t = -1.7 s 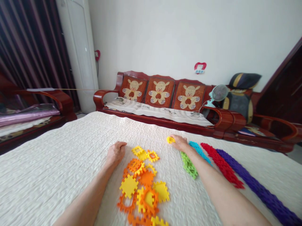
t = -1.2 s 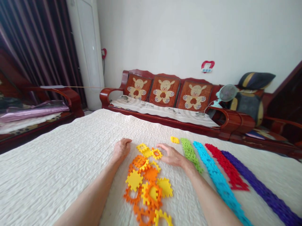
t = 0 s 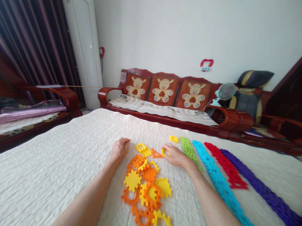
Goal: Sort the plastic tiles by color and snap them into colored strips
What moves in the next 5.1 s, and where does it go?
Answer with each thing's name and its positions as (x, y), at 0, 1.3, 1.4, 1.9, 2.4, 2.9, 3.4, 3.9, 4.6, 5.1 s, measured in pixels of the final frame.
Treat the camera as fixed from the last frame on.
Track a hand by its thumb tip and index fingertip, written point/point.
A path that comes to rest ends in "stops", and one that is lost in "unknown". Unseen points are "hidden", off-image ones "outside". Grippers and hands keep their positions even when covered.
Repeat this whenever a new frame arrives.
yellow open-frame tile: (166, 152) (174, 139) (174, 139) (173, 140) (173, 138) (171, 138) (174, 139) (174, 139) hidden hidden
yellow open-frame tile: (141, 148) (141, 148) (141, 148) (141, 148) (141, 148) (141, 148) (141, 148) (153, 137) (174, 139) (174, 139)
right hand: (167, 157)/(161, 149) (176, 143)/(174, 135) (176, 142)/(173, 135) (175, 143)/(172, 136) (175, 141)/(172, 134) (171, 140)/(166, 132) (147, 153)/(139, 145) (155, 142)/(152, 134) (174, 142)/(175, 136) (174, 143)/(174, 136)

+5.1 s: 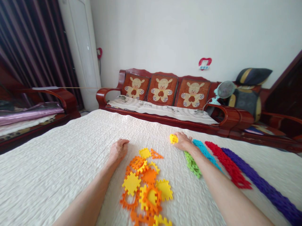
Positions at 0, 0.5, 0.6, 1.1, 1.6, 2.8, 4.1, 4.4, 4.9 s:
solid yellow square tile: (145, 153) (145, 153) (145, 153) (146, 152) (159, 142) (164, 144) (174, 138) stops
right hand: (174, 143)/(174, 136) (161, 148)/(156, 140) (153, 153)/(148, 145) (147, 157)/(144, 145) (163, 142)/(161, 141) (162, 146)/(165, 142) (171, 140)/(177, 137) (172, 140)/(177, 137) (160, 144)/(156, 143)

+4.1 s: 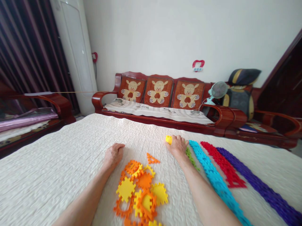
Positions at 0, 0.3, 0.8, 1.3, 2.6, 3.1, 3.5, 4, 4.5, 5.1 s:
yellow open-frame tile: (137, 171) (137, 171) (137, 171) (138, 172) (157, 150) (157, 154) (157, 152) (155, 151) (158, 148) (169, 141)
right hand: (167, 142)/(172, 139) (167, 142)/(173, 138) (156, 146)/(152, 145) (148, 167)/(139, 168) (161, 145)/(155, 144) (157, 158)/(153, 151) (160, 153)/(153, 152) (159, 154)/(153, 153) (155, 150)/(159, 148) (167, 144)/(170, 137)

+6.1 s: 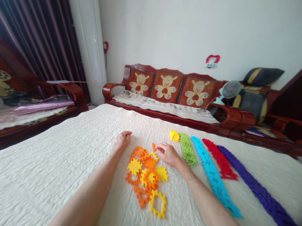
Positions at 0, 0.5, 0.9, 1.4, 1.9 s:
yellow open-frame tile: (153, 157) (152, 155) (153, 154) (166, 148) (166, 150)
left hand: (129, 135)/(132, 133) (129, 144)/(132, 143) stops
right hand: (158, 150)/(155, 149) (156, 156)/(156, 156) (158, 155)/(158, 155) (171, 148)/(167, 145) (165, 152)/(168, 146)

